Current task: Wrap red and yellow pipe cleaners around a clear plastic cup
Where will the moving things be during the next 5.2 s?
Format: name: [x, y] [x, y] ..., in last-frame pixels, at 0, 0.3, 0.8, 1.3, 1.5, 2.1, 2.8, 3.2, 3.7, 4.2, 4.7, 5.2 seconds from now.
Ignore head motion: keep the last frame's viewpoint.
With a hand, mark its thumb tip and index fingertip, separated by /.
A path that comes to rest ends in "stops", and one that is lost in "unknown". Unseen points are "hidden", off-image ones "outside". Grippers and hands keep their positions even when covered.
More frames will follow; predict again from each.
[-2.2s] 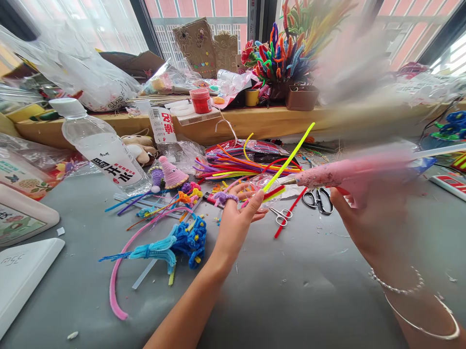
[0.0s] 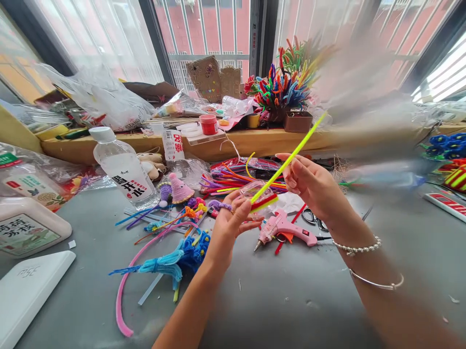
clear plastic cup: [256, 195] [256, 195] [252, 196] [251, 195] [250, 195] [252, 196] [249, 195] stops
long neon yellow pipe cleaner: [289, 160] [295, 159] [296, 162] [298, 162] [298, 162] [307, 160] [307, 161] [303, 162] [300, 162] stops
left hand: [250, 200]/[243, 192] [251, 200]/[245, 193] [247, 199]/[242, 193] stops
right hand: [292, 163]/[279, 161] [286, 165]/[281, 171] [284, 169]/[280, 175] [284, 171]/[279, 177] [284, 172]/[280, 178] [286, 172]/[279, 175] [285, 175]/[279, 179] [283, 173]/[278, 177] [281, 174]/[277, 178] stops

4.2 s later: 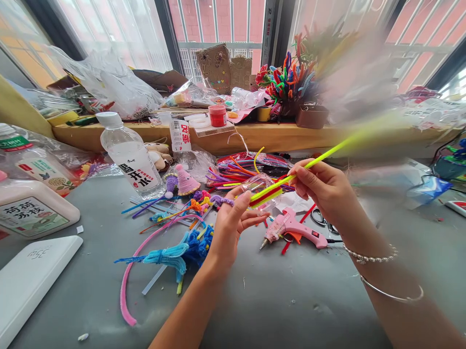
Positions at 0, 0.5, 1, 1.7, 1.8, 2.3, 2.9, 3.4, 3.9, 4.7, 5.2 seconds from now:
long neon yellow pipe cleaner: [320, 158] [321, 158] [320, 159] [320, 159] [320, 159] [309, 159] [305, 157] [305, 162] stops
left hand: [251, 194]/[249, 186] [254, 195]/[249, 185] [255, 195]/[246, 185] [255, 194]/[245, 186] [255, 195]/[245, 185] [253, 195]/[242, 182] [259, 204]/[237, 180] [261, 206]/[240, 182] [258, 204]/[240, 182] [255, 202]/[238, 179] [258, 204]/[240, 182]
right hand: [297, 171]/[292, 176] [296, 171]/[291, 176] [296, 171]/[290, 176] [297, 169]/[292, 175] [297, 169]/[292, 175] [299, 167]/[291, 175] [277, 202]/[289, 218] [277, 200]/[289, 216] [277, 198]/[289, 214] [282, 193]/[294, 210] [282, 193]/[287, 206]

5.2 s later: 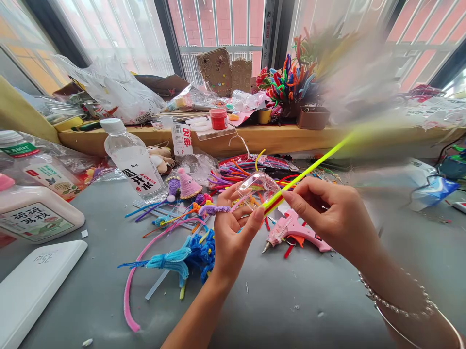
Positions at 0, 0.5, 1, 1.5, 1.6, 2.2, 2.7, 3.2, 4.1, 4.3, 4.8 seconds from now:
clear plastic cup: [258, 192] [261, 195] [262, 195] [254, 195] [255, 195] [256, 194] [240, 191] [259, 204] [274, 228] [280, 232] [278, 232]
long neon yellow pipe cleaner: [309, 169] [314, 170] [314, 171] [297, 163] [296, 165] [301, 177] [297, 170] [287, 270] [288, 291] [292, 296] [303, 296]
left hand: [260, 208]/[242, 186] [260, 202]/[247, 190] [260, 203]/[248, 189] [247, 195]/[247, 188] [248, 195]/[248, 188] [255, 198]/[246, 183] [235, 191]/[239, 181] [250, 196]/[257, 184] [284, 227]/[268, 198] [292, 233]/[271, 198] [291, 241]/[265, 196]
right hand: [285, 197]/[290, 210] [291, 195]/[298, 209] [289, 195]/[298, 211] [285, 197]/[271, 186] [285, 195]/[273, 185] [284, 197]/[277, 189] [380, 159]/[360, 164] [282, 235]/[268, 176] [288, 209]/[280, 209] [281, 216]/[286, 225] [280, 218]/[286, 225]

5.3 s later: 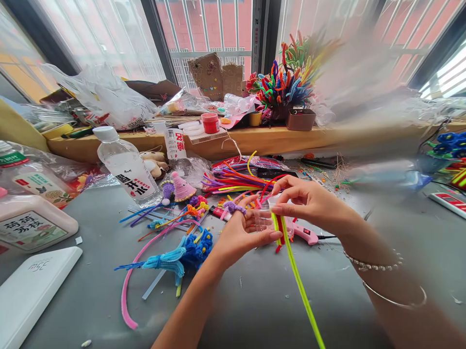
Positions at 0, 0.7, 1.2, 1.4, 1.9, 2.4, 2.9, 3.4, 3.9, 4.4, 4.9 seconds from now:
clear plastic cup: [271, 225] [271, 220] [270, 220] [268, 217] [265, 217] [257, 210] [245, 199] [244, 202] stops
long neon yellow pipe cleaner: [299, 282] [303, 274] [301, 273] [301, 271] [299, 273] [294, 270] [262, 205] [259, 209] [258, 208] [257, 210] [257, 213]
left hand: [280, 232]/[258, 193] [284, 250]/[255, 186] [281, 237]/[259, 189] [278, 224]/[260, 189] [276, 219]/[258, 189] [268, 211]/[253, 191] [249, 202]/[239, 189] [247, 202]/[238, 190] [246, 202]/[236, 191] [245, 200]/[237, 192] [247, 201]/[241, 194]
right hand: [270, 208]/[278, 217] [288, 242]/[285, 239] [276, 222]/[277, 222] [272, 210]/[276, 215] [267, 207]/[271, 212] [266, 196]/[263, 196] [271, 214]/[268, 210] [273, 213]/[270, 220] [272, 215]/[270, 220] [270, 218]/[270, 223] [268, 223]/[269, 227]

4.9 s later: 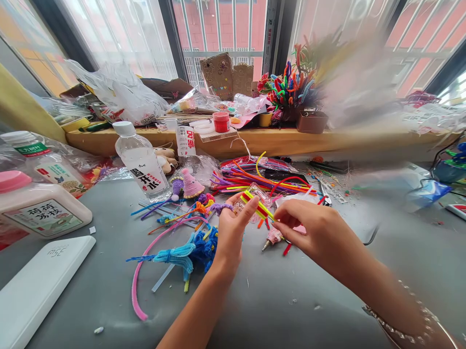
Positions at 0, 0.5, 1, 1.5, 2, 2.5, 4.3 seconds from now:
clear plastic cup: [256, 203] [256, 203] [257, 203] [255, 203] [256, 203] [256, 203] [245, 201]
long neon yellow pipe cleaner: [269, 213] [270, 214] [273, 218] [292, 217] [291, 218] [292, 220] [284, 218]
left hand: [259, 200]/[252, 193] [260, 200]/[255, 195] [261, 200]/[256, 198] [258, 200]/[242, 190] [258, 199]/[241, 190] [258, 200]/[241, 190] [244, 195]/[243, 186]
right hand: [279, 224]/[280, 228] [278, 223]/[283, 234] [278, 226]/[283, 235] [276, 215]/[274, 208] [277, 214]/[272, 209] [277, 212]/[272, 210] [299, 261]/[291, 248]

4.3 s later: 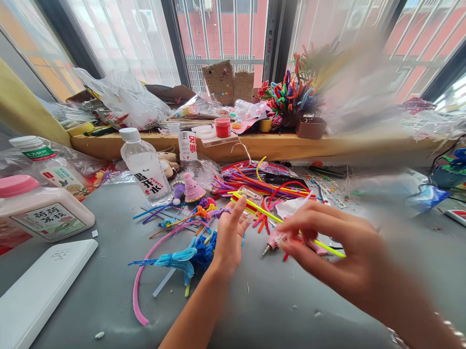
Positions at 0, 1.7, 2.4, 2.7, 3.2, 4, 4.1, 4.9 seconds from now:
long neon yellow pipe cleaner: [284, 223] [223, 266] [223, 275] [225, 275] [237, 276] [239, 279] stops
red pipe cleaner: [286, 256] [286, 256] [286, 256] [286, 256] [313, 227] [317, 224] [318, 222] [393, 229]
left hand: [246, 200]/[244, 191] [231, 194]/[258, 200] [228, 194]/[249, 196] [232, 193]/[252, 197] [235, 192]/[255, 194] [242, 195]/[252, 194] stops

